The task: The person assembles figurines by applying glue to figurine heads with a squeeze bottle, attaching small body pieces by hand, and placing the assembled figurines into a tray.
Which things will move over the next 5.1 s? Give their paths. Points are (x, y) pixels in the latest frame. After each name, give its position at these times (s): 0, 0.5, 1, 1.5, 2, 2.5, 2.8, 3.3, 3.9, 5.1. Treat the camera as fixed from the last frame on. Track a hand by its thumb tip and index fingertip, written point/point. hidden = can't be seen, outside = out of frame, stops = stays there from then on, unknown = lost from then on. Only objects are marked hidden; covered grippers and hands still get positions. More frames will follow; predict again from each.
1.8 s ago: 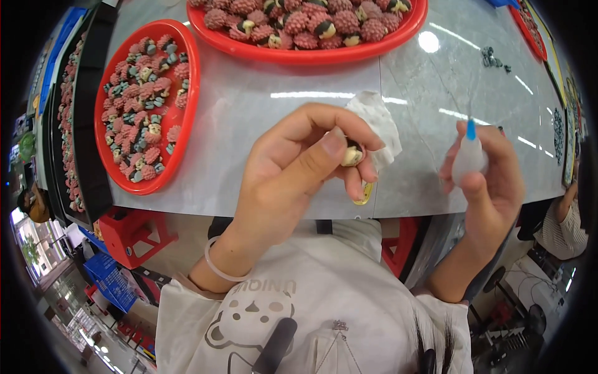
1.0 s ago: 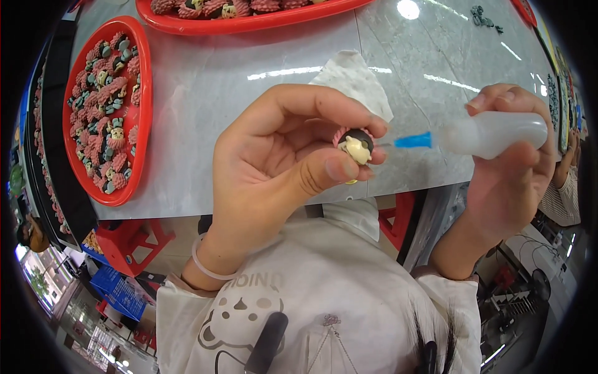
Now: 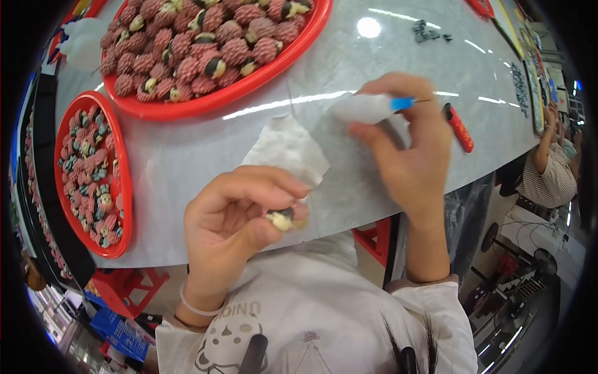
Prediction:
glue squeeze bottle with blue nozzle: (368, 108) (364, 112) (364, 112) (364, 112) (364, 112) (364, 112) (364, 112) (364, 112) (357, 108) (400, 186)
pink-capped figurine head: (280, 218) (283, 216) (281, 217) (284, 227) (291, 217) (195, 213) hidden hidden hidden hidden
blue-grey figurine body: hidden hidden (393, 187) (317, 221) (311, 216) (207, 224) hidden hidden hidden hidden
left hand: (287, 233)/(274, 196) (280, 233)/(286, 194) (280, 233)/(274, 179) (276, 247)/(278, 187) (290, 245)/(282, 191) (200, 235)/(185, 172) (100, 195)/(86, 154) (75, 105)/(81, 67) (108, 22)/(103, 19) (274, 225)/(278, 172)
right hand: (370, 126)/(384, 87) (429, 60)/(429, 46) (416, 193)/(399, 169) (315, 247)/(343, 202) (307, 234)/(327, 220) (309, 279)/(327, 203) (357, 208)/(362, 164) (406, 175)/(404, 156) (386, 110)/(387, 73) (461, 190)/(427, 125)

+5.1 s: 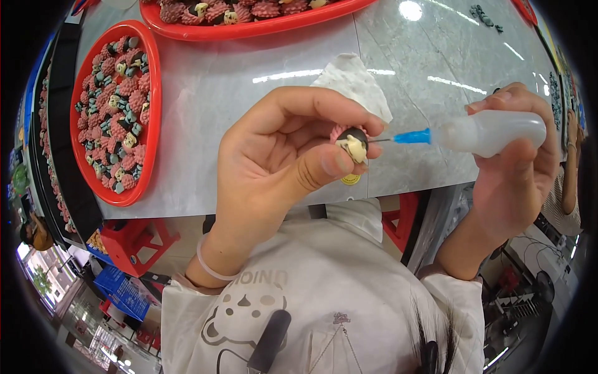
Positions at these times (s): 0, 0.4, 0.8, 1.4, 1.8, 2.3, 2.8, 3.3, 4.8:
glue squeeze bottle with blue nozzle: (486, 133) (490, 192) (530, 114) (440, 51) (440, 51) (440, 51) (440, 51) (440, 51) (516, 147)
pink-capped figurine head: (350, 144) (350, 146) (357, 140) (357, 152) (353, 152) (355, 158) (354, 162) (328, 141) hidden
blue-grey figurine body: hidden hidden hidden hidden (513, 126) (399, 164) (385, 166) (346, 148) hidden
left hand: (352, 156)/(346, 107) (356, 157)/(347, 112) (362, 152)/(351, 109) (353, 166)/(353, 129) (343, 168)/(351, 123) (359, 170)/(346, 115) (352, 183)/(340, 125) (351, 182)/(339, 112) (345, 147)/(357, 110)
right hand: (528, 155)/(491, 93) (520, 219)/(527, 133) (529, 146)/(527, 100) (482, 26)/(481, 13) (521, 140)/(514, 105) (398, 193)/(421, 147) (383, 185)/(412, 166) (346, 203)/(371, 149) (517, 186)/(510, 102)

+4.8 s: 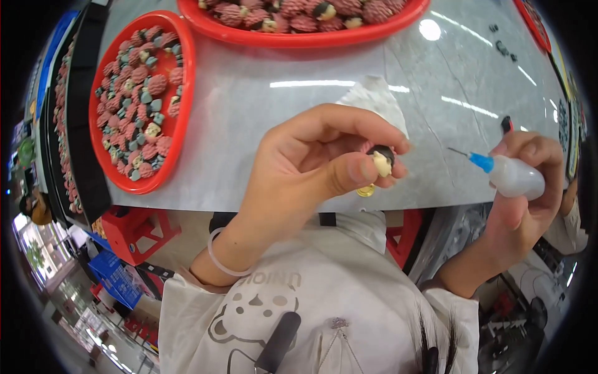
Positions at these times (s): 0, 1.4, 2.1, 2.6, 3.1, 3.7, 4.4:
glue squeeze bottle with blue nozzle: (514, 177) (454, 79) stops
pink-capped figurine head: (379, 160) (379, 173) (385, 174) (391, 178) (392, 185) (361, 179) hidden
blue-grey figurine body: (499, 45) (499, 45) (518, 126) (484, 163) (416, 189) (371, 189) hidden
left hand: (375, 166)/(383, 132) (374, 186)/(384, 152) (379, 186)/(389, 153) (395, 188)/(387, 146) (396, 199)/(382, 150) (387, 218)/(376, 140) outside
right hand: (513, 210)/(516, 135) (454, 103)/(465, 74) (528, 128)/(517, 106) (493, 175)/(487, 142) (406, 204)/(442, 184) (394, 242)/(415, 198) (499, 164)/(504, 148)

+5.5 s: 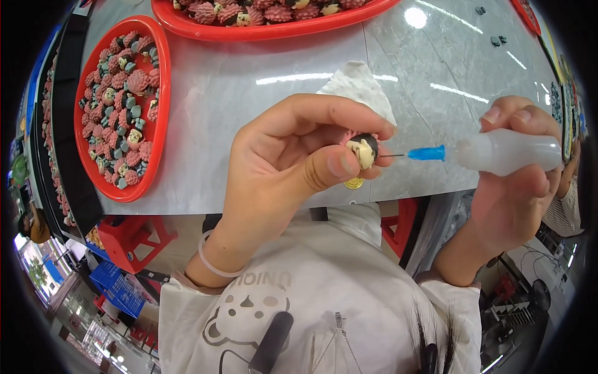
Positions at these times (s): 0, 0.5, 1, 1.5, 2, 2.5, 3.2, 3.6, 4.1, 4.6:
glue squeeze bottle with blue nozzle: (505, 152) (497, 194) (465, 62) (455, 60) (455, 60) (455, 60) (455, 60) (455, 60) (508, 121) (496, 146)
pink-capped figurine head: hidden hidden hidden hidden hidden hidden hidden hidden outside (354, 137)
blue-grey figurine body: (495, 41) (495, 41) (495, 41) (523, 74) (483, 144) (449, 156) (382, 151) hidden hidden hidden
left hand: (362, 159)/(363, 114) (351, 152)/(356, 111) (344, 158)/(348, 123) (360, 151)/(348, 126) (357, 154)/(360, 121) (370, 164)/(370, 122) (378, 177)/(353, 124) (158, 12)/outside (261, 7)/outside (348, 138)/(355, 106)
right hand: (533, 186)/(502, 106) (506, 245)/(532, 153) (453, 87)/(476, 55) (528, 76)/(517, 60) (502, 124)/(475, 127) (463, 169)/(455, 127) (375, 200)/(410, 162) (459, 90)/(473, 60) (510, 131)/(501, 87) (520, 178)/(500, 106)

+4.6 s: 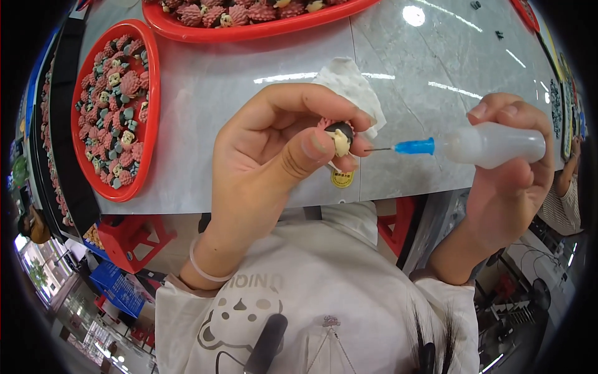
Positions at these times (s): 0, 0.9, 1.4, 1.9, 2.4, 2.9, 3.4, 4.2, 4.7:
glue squeeze bottle with blue nozzle: (491, 145) (513, 94) (437, 62) stops
pink-capped figurine head: (337, 137) (343, 130) (325, 151) (336, 139) (337, 150) (342, 152) (350, 153) hidden hidden
blue-grey figurine body: (499, 35) (499, 35) (499, 35) (511, 128) (465, 137) (387, 161) (375, 162) hidden hidden
left hand: (326, 138)/(340, 104) (314, 133)/(337, 104) (299, 154)/(323, 128) (314, 141)/(335, 116) (319, 157)/(340, 118) (319, 157)/(340, 113) (343, 175)/(340, 126) (104, 121)/(102, 89) (105, 109)/(107, 82)
right hand: (518, 180)/(497, 103) (517, 112)/(526, 79) (509, 42)/(507, 28) (539, 128)/(510, 99) (490, 139)/(456, 111) (380, 192)/(421, 139) (364, 187)/(399, 157) (452, 193)/(452, 120) (482, 143)/(479, 124)

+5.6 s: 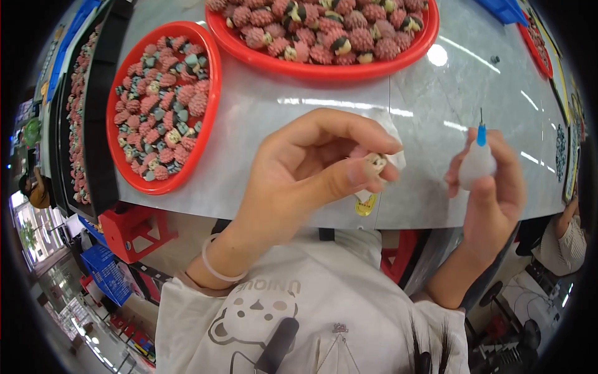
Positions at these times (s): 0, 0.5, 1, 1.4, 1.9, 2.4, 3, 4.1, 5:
glue squeeze bottle with blue nozzle: (477, 164) (498, 198) (485, 238) (519, 206) (437, 119) stops
pink-capped figurine head: (372, 163) (381, 176) (384, 178) (379, 176) (376, 179) (380, 180) (381, 186) (386, 181) (376, 184)
blue-grey figurine body: (495, 59) (495, 59) (495, 59) (495, 59) (495, 59) (522, 112) (428, 196) (397, 187) (368, 198)
left hand: (381, 170)/(376, 143) (377, 175)/(386, 138) (384, 187)/(385, 145) (380, 182)/(380, 146) (366, 187)/(372, 161) (370, 178)/(371, 155) (376, 191)/(380, 154) (391, 194)/(384, 157) (367, 223)/(388, 162)
right hand: (490, 181)/(475, 137) (523, 225)/(507, 161) (469, 282)/(508, 214) (532, 226)/(535, 174) (478, 120)/(482, 98) (528, 111)/(524, 93) (439, 209)/(437, 174) (390, 208)/(413, 188) (421, 187)/(431, 169)

